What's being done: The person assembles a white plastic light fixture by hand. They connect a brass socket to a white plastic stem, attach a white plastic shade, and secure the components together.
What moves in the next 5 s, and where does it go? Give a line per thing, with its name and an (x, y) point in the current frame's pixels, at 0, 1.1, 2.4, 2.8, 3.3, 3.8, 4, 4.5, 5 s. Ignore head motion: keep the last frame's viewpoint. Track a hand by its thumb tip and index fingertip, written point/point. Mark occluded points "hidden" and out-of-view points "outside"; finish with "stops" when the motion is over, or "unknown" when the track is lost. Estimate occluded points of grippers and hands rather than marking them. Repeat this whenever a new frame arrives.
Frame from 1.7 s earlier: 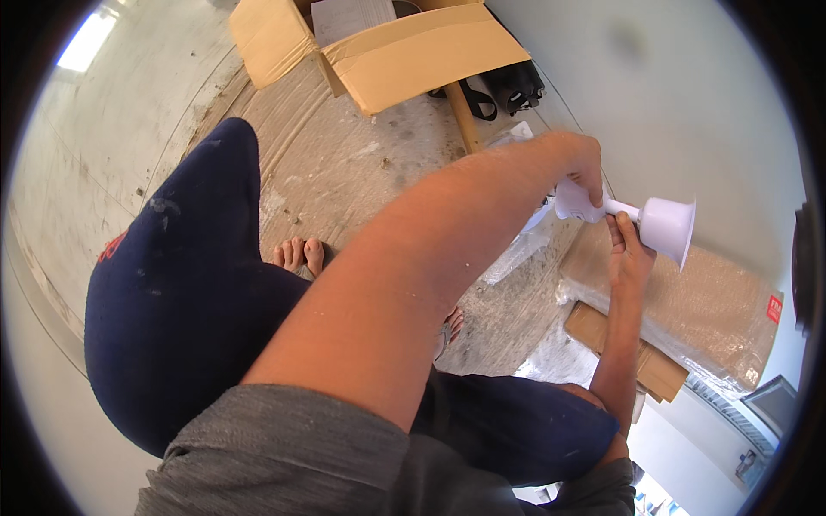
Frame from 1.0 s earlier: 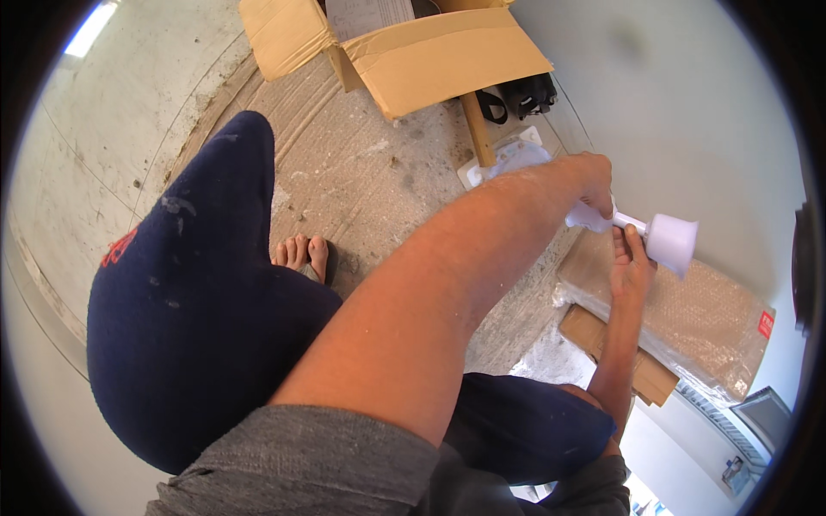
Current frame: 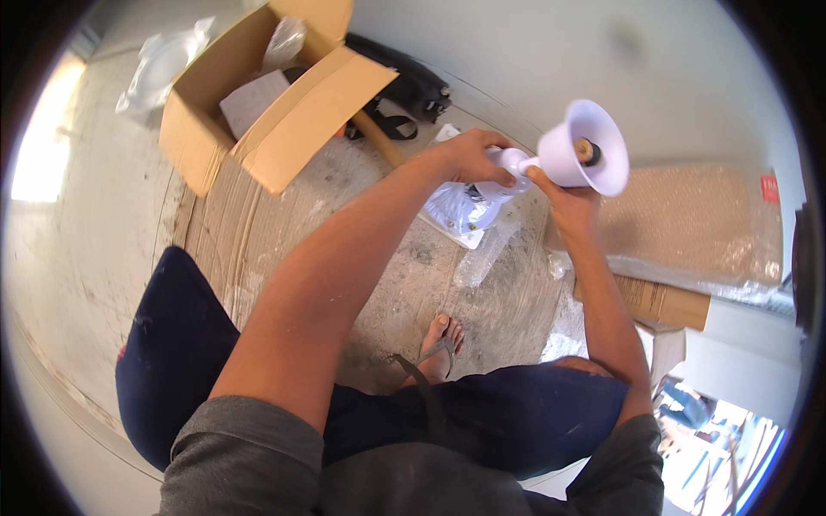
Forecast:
white stem with two bell-shaped cups: (539, 165) (475, 139) (470, 130) (477, 126) (482, 126) (501, 143) stops
small brass bolt: hidden (508, 214) (508, 214) (508, 214) (508, 214) (508, 214) (501, 210) (497, 192) hidden
left hand: (509, 187)/(506, 154) (507, 156)/(494, 141) (498, 158)/(499, 146) (506, 159)/(504, 145) (505, 152)/(505, 143) (499, 153)/(500, 143) stops
right hand: (526, 171)/(544, 151) (452, 201)/(476, 175) (433, 188)/(448, 167) (432, 181)/(446, 163) (430, 176)/(452, 164) (469, 195)/(480, 182) (491, 212)/(493, 206) (472, 198)/(476, 194) (458, 184)/(457, 177)

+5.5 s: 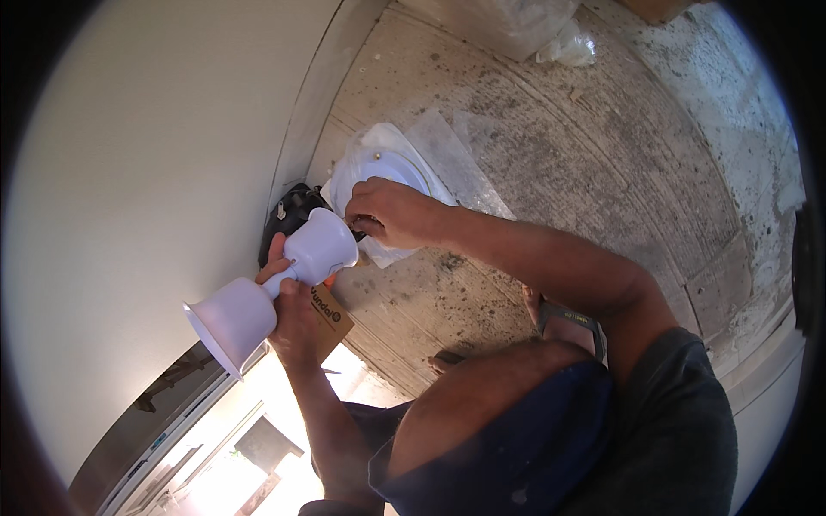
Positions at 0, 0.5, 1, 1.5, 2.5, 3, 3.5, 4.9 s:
white stem with two bell-shaped cups: (274, 285) (272, 284) (279, 283) (290, 228) (298, 215) (293, 173) (290, 196) (282, 189)
left hand: (285, 280)/(281, 259) (284, 279)/(281, 263) (294, 275)/(287, 258) (326, 249)/(303, 231) (322, 230)/(305, 202) (295, 213)/(286, 193) (294, 246)/(271, 214) (343, 249)/(316, 240)
right hand: (358, 229)/(352, 223) (360, 234)/(353, 227) (366, 230)/(359, 223) (395, 193)/(388, 181) (433, 173)/(434, 141) (391, 199)/(379, 153) (328, 187)/(320, 160) (319, 225)/(286, 163)

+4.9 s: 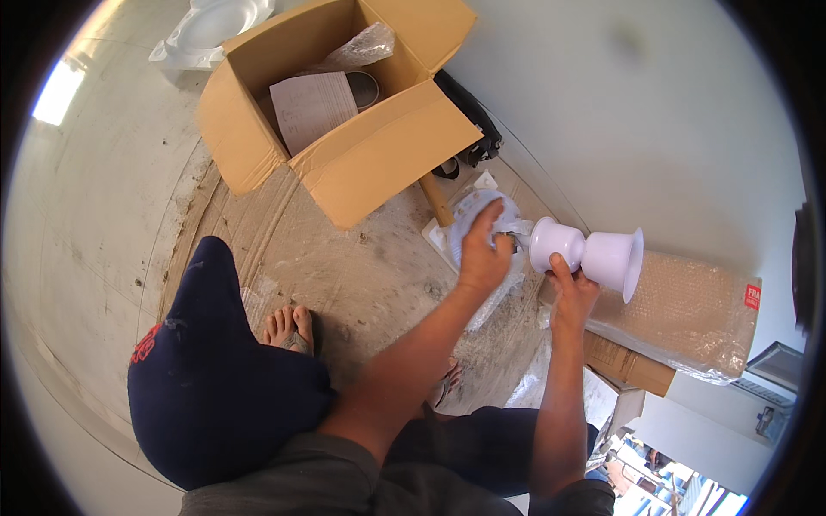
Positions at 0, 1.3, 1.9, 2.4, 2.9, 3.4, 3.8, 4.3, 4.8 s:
left hand: (499, 236)/(500, 202) (354, 238)/(357, 228) (341, 242)/(345, 232) (344, 241)/(343, 237) (426, 220)/(422, 215) (495, 233)/(495, 232) (496, 236)/(495, 234) (497, 248)/(501, 243) (499, 250)/(502, 243)
right hand: (555, 258)/(581, 242) (545, 260)/(576, 239) (547, 258)/(571, 239) (546, 260)/(572, 240) (544, 259)/(572, 239) (548, 259)/(572, 244) (549, 261)/(574, 244) (550, 260)/(572, 242) (553, 253)/(558, 234)

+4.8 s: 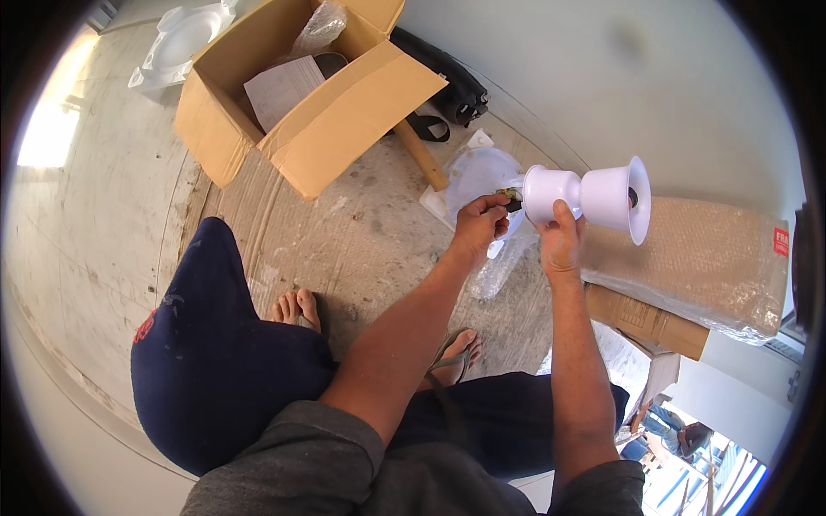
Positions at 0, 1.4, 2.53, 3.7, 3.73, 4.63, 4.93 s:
left hand: (503, 209)/(506, 201) (505, 196)/(504, 192) (417, 217)/(413, 213) (455, 196)/(451, 191) (465, 197)/(462, 192) (511, 204)/(504, 191) (437, 204)/(436, 194)

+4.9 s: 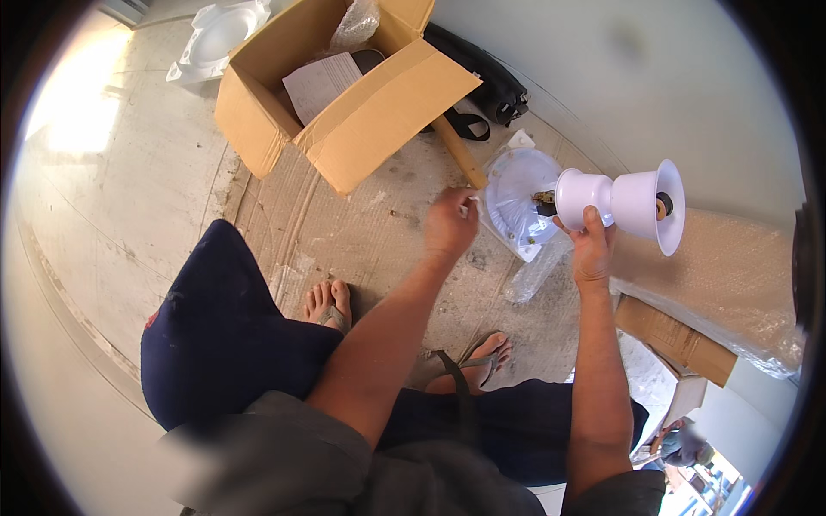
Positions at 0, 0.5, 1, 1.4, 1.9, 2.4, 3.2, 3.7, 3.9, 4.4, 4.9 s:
left hand: (473, 203)/(472, 192) (399, 220)/(400, 214) (485, 202)/(483, 199) (536, 201)/(532, 197) (539, 197)/(538, 193) (543, 201)/(541, 196) (446, 195)/(441, 184) (387, 218)/(385, 208) (433, 203)/(430, 194) (540, 205)/(540, 199) (544, 203)/(543, 196)

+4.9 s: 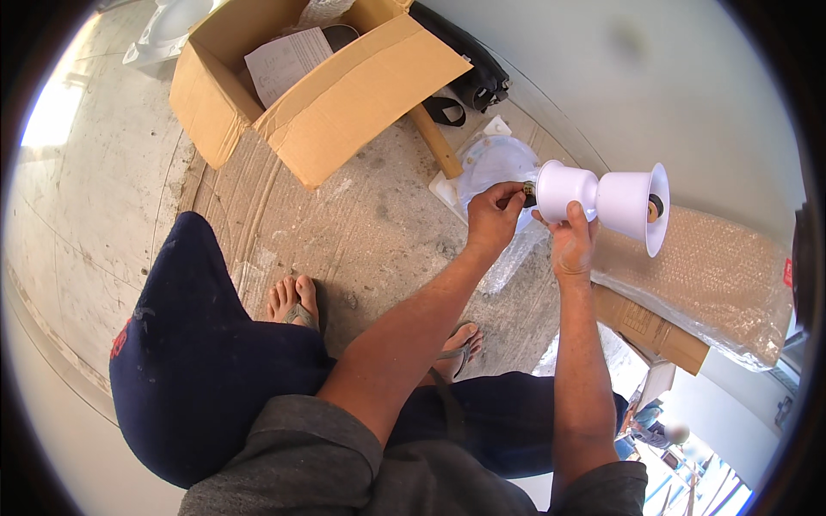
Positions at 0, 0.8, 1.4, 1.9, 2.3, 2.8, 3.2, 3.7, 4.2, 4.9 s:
white stem with two bell-shaped cups: (599, 200) (599, 200) (601, 202) (599, 199) (600, 201) (603, 201) (609, 208) (624, 217) stops
right hand: (576, 202)/(574, 181) (572, 203)/(578, 180) (571, 205)/(580, 182) (570, 205)/(579, 180) (574, 205)/(580, 180) (575, 206)/(583, 181) (583, 214)/(589, 188) (596, 226)/(603, 197) (595, 231)/(603, 199) (592, 232)/(603, 204)

